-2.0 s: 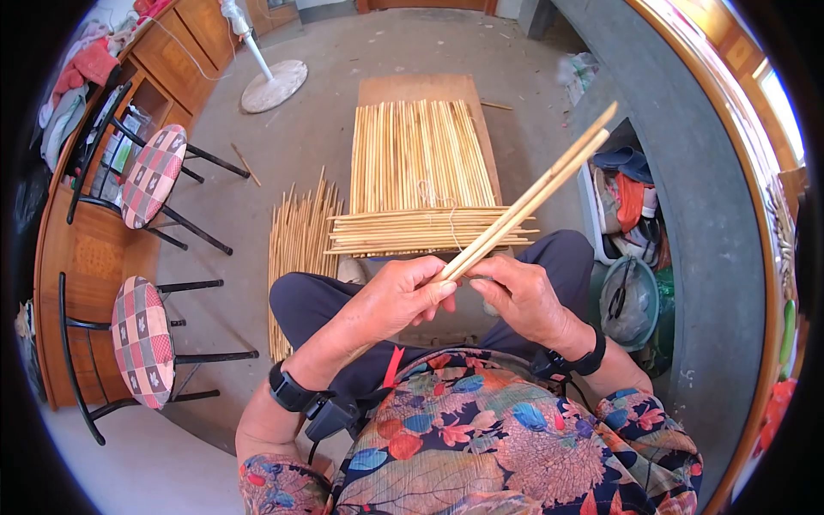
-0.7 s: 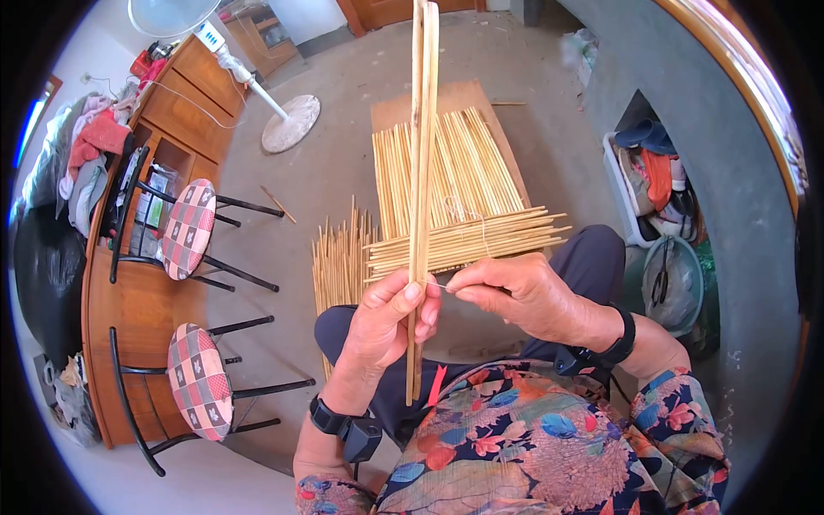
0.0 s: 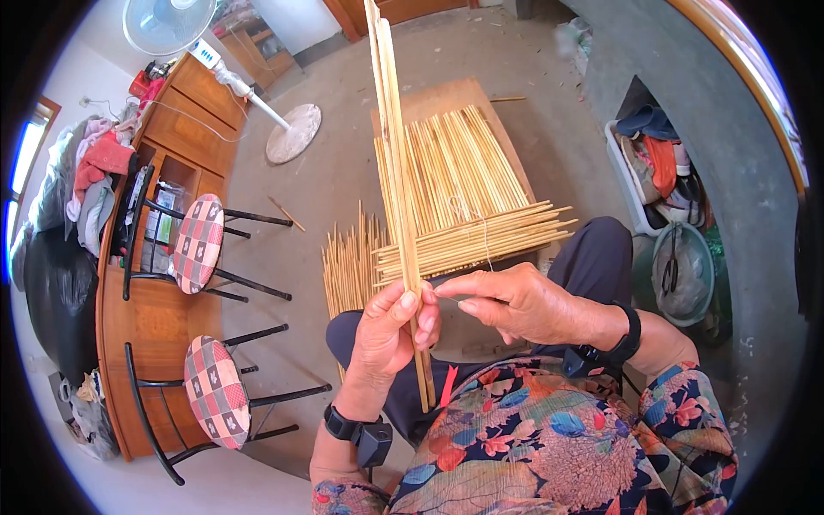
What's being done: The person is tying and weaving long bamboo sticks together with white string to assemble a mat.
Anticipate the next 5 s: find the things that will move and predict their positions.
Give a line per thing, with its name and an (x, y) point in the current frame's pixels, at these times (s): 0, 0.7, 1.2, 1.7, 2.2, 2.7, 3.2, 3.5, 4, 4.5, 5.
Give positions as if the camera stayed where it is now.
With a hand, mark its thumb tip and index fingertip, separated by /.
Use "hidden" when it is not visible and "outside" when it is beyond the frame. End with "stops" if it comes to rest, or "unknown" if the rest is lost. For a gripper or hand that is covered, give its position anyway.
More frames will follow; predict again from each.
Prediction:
pair of bamboo sticks: (406, 232) (470, 236) (469, 250) (480, 250) (481, 254) (476, 256) (476, 258) (476, 263) (472, 259) (478, 246) (489, 248)
white string with needle: (485, 239) (474, 259) (465, 268) (455, 253) (450, 257) (444, 257) (442, 258) (441, 257) (445, 254) (456, 246) (459, 246)
left hand: (407, 292)/(426, 299) (443, 304)/(456, 306) (450, 306)/(462, 313) (454, 306)/(468, 307) (458, 307)/(473, 310) (455, 308)/(469, 311) (456, 307)/(471, 310) (461, 308)/(471, 316) (463, 295)/(475, 303) (465, 281)/(477, 287) (472, 286)/(476, 297)
right hand: (467, 310)/(438, 290) (491, 309)/(469, 298) (493, 314)/(474, 302) (500, 316)/(486, 301) (501, 310)/(486, 299) (495, 310)/(481, 299) (491, 309)/(477, 299) (488, 305)/(479, 299) (475, 280)/(469, 280) (487, 274)/(476, 273) (486, 279)/(475, 274)

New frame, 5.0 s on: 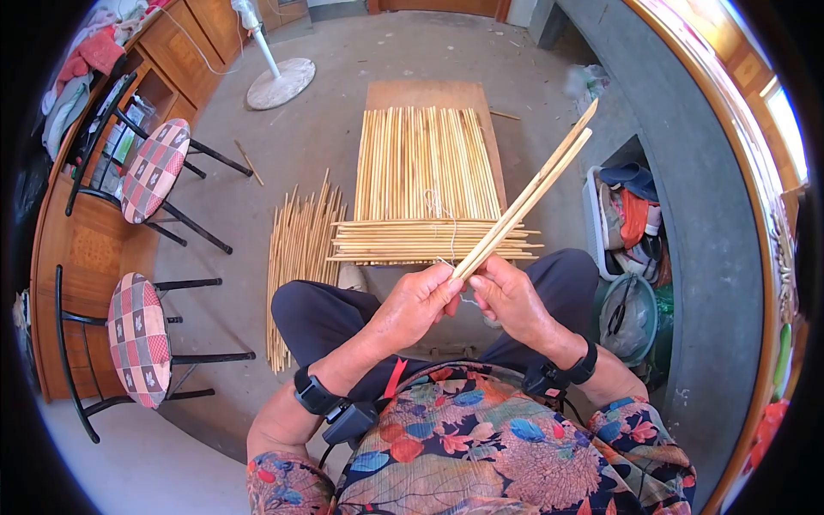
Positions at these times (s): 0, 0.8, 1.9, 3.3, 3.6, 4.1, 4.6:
pair of bamboo sticks: (484, 250) (442, 231) (397, 227) (404, 210) stops
white string with needle: (453, 239) (445, 264) (472, 153) (477, 116) (475, 131) (467, 151) (464, 149)
left hand: (458, 283)/(458, 295) (432, 241)/(421, 250) (416, 230)/(404, 231) (418, 210)/(408, 215) (422, 204)/(413, 210) stops
right hand: (473, 279)/(462, 272) (472, 245)/(477, 240) (515, 48)/(513, 56) (502, 70)/(503, 66) (441, 157)/(439, 160) (434, 199)/(431, 198) (433, 198)/(434, 199)

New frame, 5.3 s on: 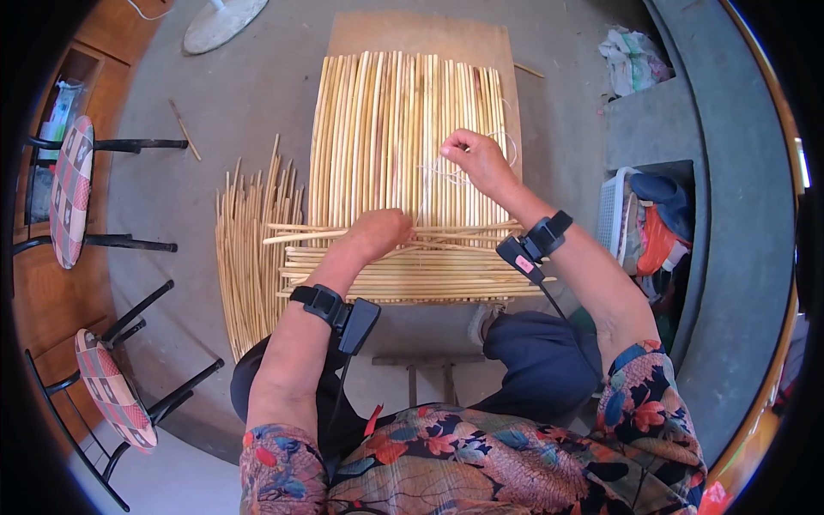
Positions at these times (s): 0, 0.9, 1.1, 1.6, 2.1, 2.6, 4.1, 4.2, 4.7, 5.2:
pair of bamboo sticks: (397, 232) (408, 216) (410, 215) (402, 235) (420, 234) stops
white string with needle: (487, 152) (480, 146) (483, 147) (486, 146) (496, 146) (483, 160) (481, 169) stops
left hand: (413, 234)/(401, 233) (407, 226)/(417, 204) (406, 230)/(416, 206) (430, 255)/(425, 225) (435, 261)/(427, 225) (435, 259)/(428, 222) (435, 263)/(429, 226) (436, 261)/(427, 226) (411, 239)/(407, 206) unknown
right hand: (444, 152)/(448, 154) (433, 127)/(434, 135) (439, 126)/(437, 133) (428, 118)/(424, 124) (441, 127)/(435, 134) (436, 176)/(436, 179) (448, 205)/(450, 203) stops

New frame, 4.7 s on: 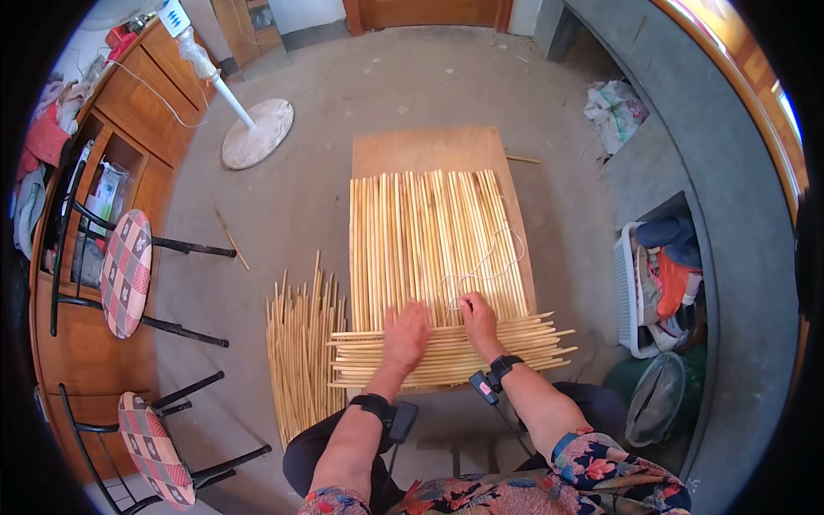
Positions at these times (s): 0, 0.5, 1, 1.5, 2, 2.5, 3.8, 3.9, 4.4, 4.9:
white string with needle: (487, 268) (486, 268) (484, 268) (497, 322) (489, 317) (467, 284) (453, 254) (451, 255) (436, 291) (436, 291)
right hand: (462, 302)/(465, 300) (462, 302)/(466, 301) (467, 300)/(468, 300) (516, 289)/(514, 286) (450, 351)/(451, 350) (469, 307)/(469, 304) (455, 282)/(453, 278) (455, 284)/(453, 279) (427, 308)/(420, 299) (411, 376)/(401, 369)

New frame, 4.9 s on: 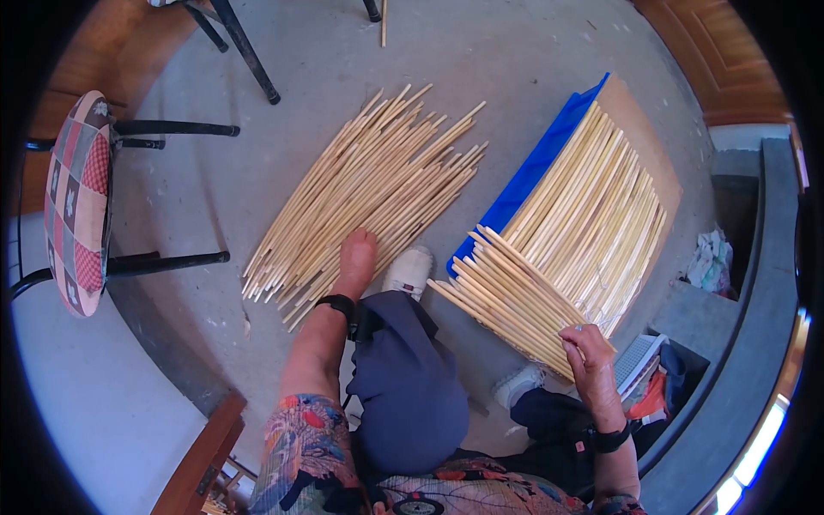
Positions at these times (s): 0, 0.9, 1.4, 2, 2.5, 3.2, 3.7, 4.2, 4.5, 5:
pair of bamboo sticks: hidden hidden hidden hidden hidden (386, 250) (387, 254) (370, 245) (390, 160) (644, 452)
left hand: (372, 244)/(371, 246) (363, 240)/(363, 236) (362, 244)/(361, 241) (347, 243)/(344, 242) (379, 269)/(380, 264) (373, 256)/(369, 257) (380, 270)/(380, 263) (359, 267)/(358, 264) (371, 219)/(381, 220) outside/(533, 498)
right hand: (568, 347)/(568, 335) (558, 360)/(558, 346) (556, 365)/(557, 349) (551, 367)/(551, 353) (550, 362)/(550, 346) (554, 359)/(555, 343) (553, 361)/(553, 345) (557, 365)/(557, 349) (575, 371)/(576, 356) (677, 470)/(678, 445)

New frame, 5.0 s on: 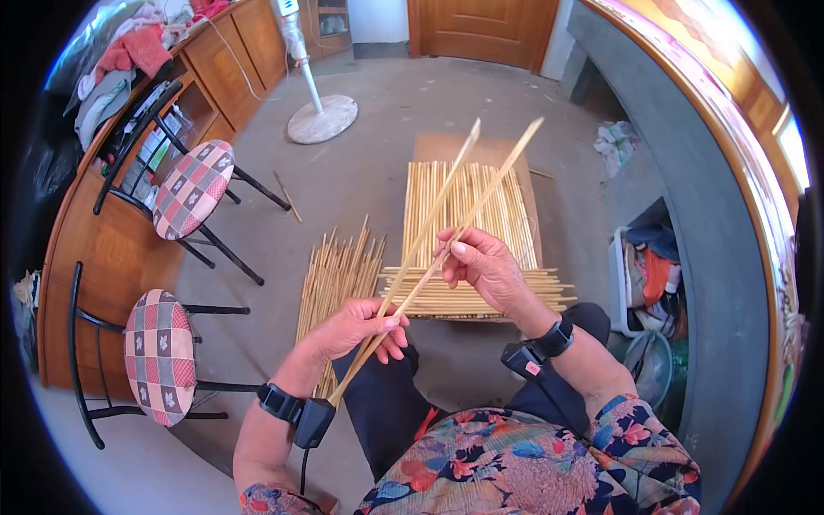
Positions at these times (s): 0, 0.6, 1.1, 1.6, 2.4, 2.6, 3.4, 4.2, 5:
pair of bamboo sticks: (427, 257) (473, 329) (477, 262) (467, 285) (487, 245) (477, 246) (456, 245) (479, 223) (495, 220)
left hand: (394, 319)/(403, 325) (458, 371)/(461, 380) (476, 324)/(479, 309) (456, 297)/(474, 286) (416, 249)/(426, 244) (427, 245)/(437, 241) (445, 244)/(451, 234) (423, 233)/(423, 225) (419, 232)/(426, 230)
right hand: (459, 242)/(441, 236) (507, 283)/(496, 286) (579, 245)/(575, 249) (572, 251)/(570, 257) (545, 234)/(539, 234) (539, 231)/(533, 233) (461, 249)/(458, 230) (529, 206)/(520, 201) (524, 214)/(514, 209)

